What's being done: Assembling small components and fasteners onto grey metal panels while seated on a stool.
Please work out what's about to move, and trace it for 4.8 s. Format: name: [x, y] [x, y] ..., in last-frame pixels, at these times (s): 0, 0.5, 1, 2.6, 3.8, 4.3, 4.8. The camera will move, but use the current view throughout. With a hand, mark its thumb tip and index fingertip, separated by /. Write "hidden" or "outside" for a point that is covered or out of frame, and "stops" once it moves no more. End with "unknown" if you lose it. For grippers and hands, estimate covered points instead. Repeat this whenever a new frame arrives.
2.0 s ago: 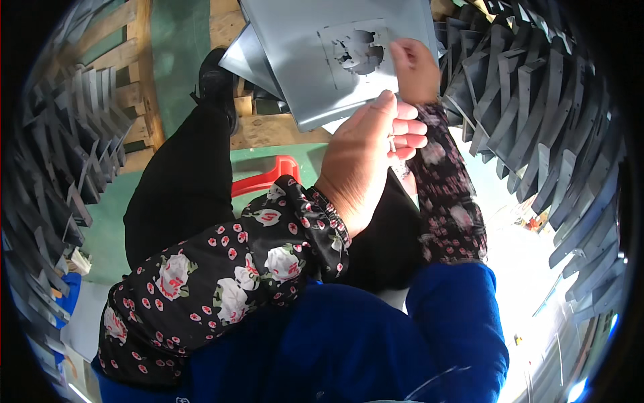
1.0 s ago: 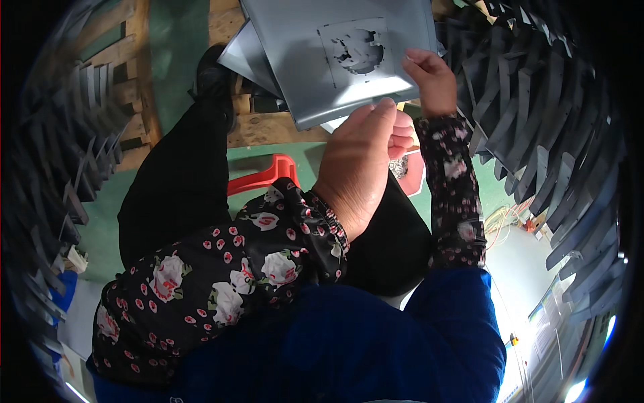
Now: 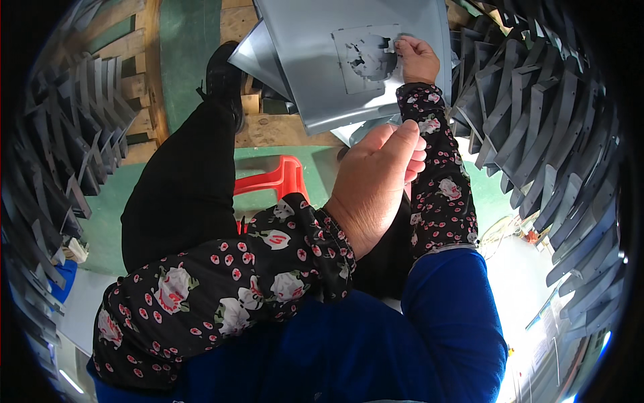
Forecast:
grey metal panel with round cutout: [352, 52] [352, 52] [352, 52] [378, 53] hidden hidden hidden
left hand: [409, 121]/[422, 145] [415, 122]/[425, 147] [414, 127]/[423, 150] [297, 43]/[286, 50] unknown
right hand: [401, 41]/[401, 39] [399, 41]/[400, 40] [394, 40]/[397, 42] [435, 122]/[432, 125] unknown

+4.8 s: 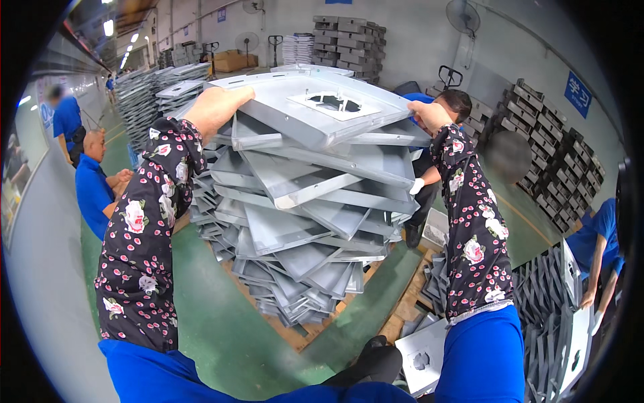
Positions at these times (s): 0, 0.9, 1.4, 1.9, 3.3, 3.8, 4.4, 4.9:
left hand: [254, 92]/[242, 109] [254, 89]/[237, 97] [253, 63]/[245, 81] unknown
right hand: [408, 103]/[414, 118] [446, 190]/[448, 187] [444, 249]/[443, 250] [429, 352]/[428, 352] [439, 384]/[438, 384] [418, 370]/[419, 371] [412, 367]/[412, 367] [412, 368]/[412, 368]

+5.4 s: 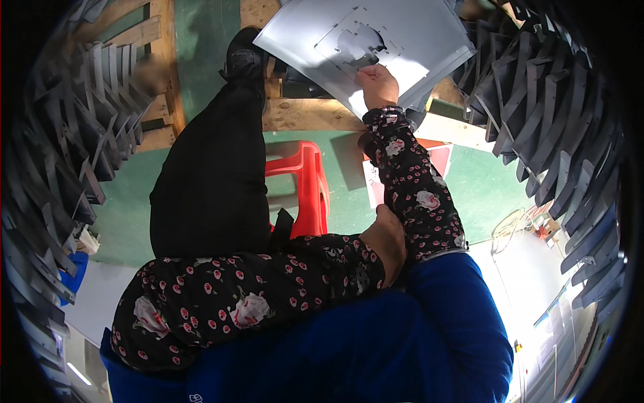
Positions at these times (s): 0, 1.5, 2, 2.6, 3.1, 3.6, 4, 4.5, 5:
pink plastic bin of fasteners: [380, 177] [417, 167] [411, 169] [418, 179] [443, 237] [440, 265] [440, 252] [440, 220] [411, 175]
handful of small grey fasteners: hidden hidden hidden hidden hidden hidden hidden [463, 255] [439, 212]
left hand: [392, 242]/[392, 233] [419, 283]/[442, 263] [438, 283]/[443, 271] [439, 286]/[449, 274] [448, 256]/[454, 252] [402, 215]/[406, 205] [417, 226]/[416, 219] [476, 254]/[465, 260] [461, 187]/[463, 200]
right hand: [360, 73]/[361, 72] [410, 176]/[408, 181] [380, 142]/[377, 147] [400, 175]/[398, 178] [406, 272]/[408, 277] [401, 293]/[401, 299] [408, 279]/[408, 286] [414, 234]/[414, 239] [391, 186]/[389, 186]

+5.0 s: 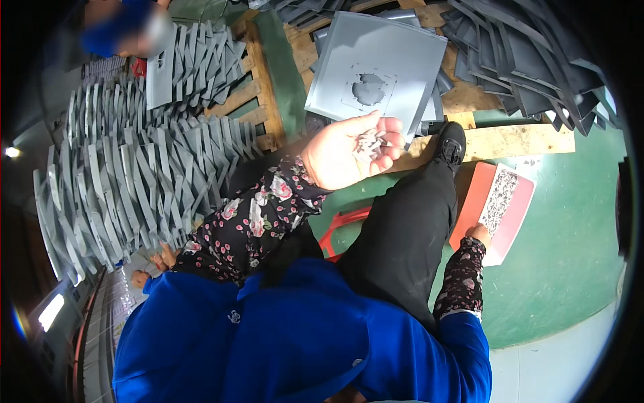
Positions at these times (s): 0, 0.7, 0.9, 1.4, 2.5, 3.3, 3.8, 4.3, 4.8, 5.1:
pink plastic bin of fasteners: [495, 210] [429, 216] stops
handful of small grey fasteners: [369, 144] [370, 135] [368, 135] hidden hidden hidden hidden hidden [339, 115] hidden
left hand: [374, 113]/[396, 126] [365, 107]/[390, 109] [361, 108]/[380, 108] [313, 107]/[324, 124] [332, 116]/[345, 129] unknown
right hand: [475, 227]/[476, 229] [394, 135]/[397, 125] [385, 126]/[386, 117] [402, 92]/[404, 91] [402, 89]/[404, 88] [399, 89]/[402, 89] [399, 88]/[401, 88] [396, 84]/[403, 83] [338, 123]/[334, 101] [334, 122]/[323, 108]

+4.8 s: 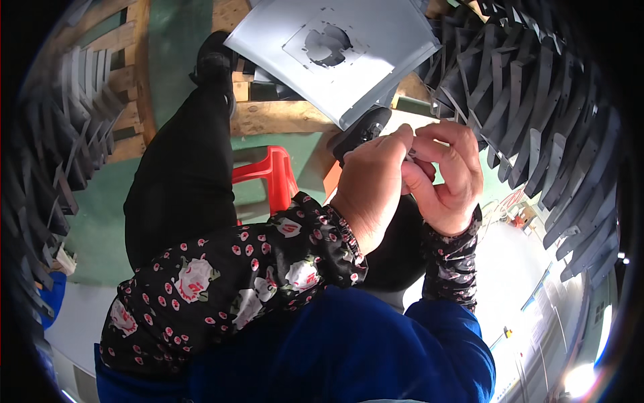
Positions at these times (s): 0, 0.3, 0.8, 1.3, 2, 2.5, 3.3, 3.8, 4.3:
left hand: [406, 128]/[424, 143] [406, 119]/[423, 131] [413, 115]/[429, 137] [423, 135]/[437, 171] [415, 139]/[432, 177] [416, 141]/[432, 176] [415, 145]/[432, 175] [414, 141]/[432, 174] [406, 116]/[430, 151]
right hand: [403, 163]/[421, 142] [404, 164]/[408, 145] [449, 142]/[454, 141] [355, 66]/[355, 65] [348, 59]/[352, 58] [347, 58]/[350, 58] [349, 53]/[352, 56] [345, 52]/[350, 54] [434, 84]/[426, 92]

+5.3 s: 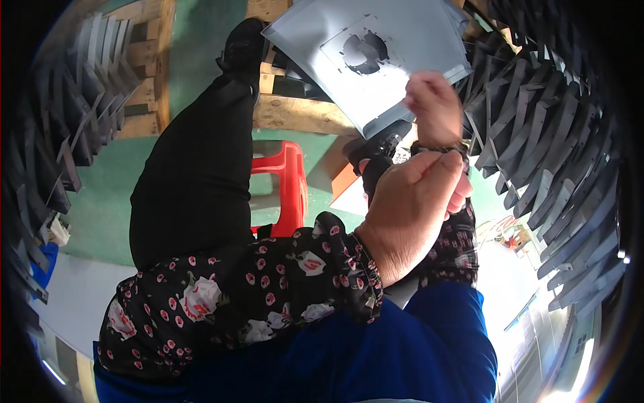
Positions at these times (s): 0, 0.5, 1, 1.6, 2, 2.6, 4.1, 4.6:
left hand: [457, 155]/[464, 191] [446, 164]/[458, 167] [442, 169]/[456, 164] [445, 172]/[460, 173] [445, 167]/[456, 199] [447, 171]/[457, 195] [447, 137]/[459, 163] [460, 134]/[470, 164]
right hand: [412, 79]/[412, 78] [348, 58]/[349, 58] [346, 57]/[347, 56] [340, 54]/[346, 57] [339, 55]/[345, 57] [340, 56]/[346, 59] [434, 175]/[448, 158] [474, 170]/[476, 164]

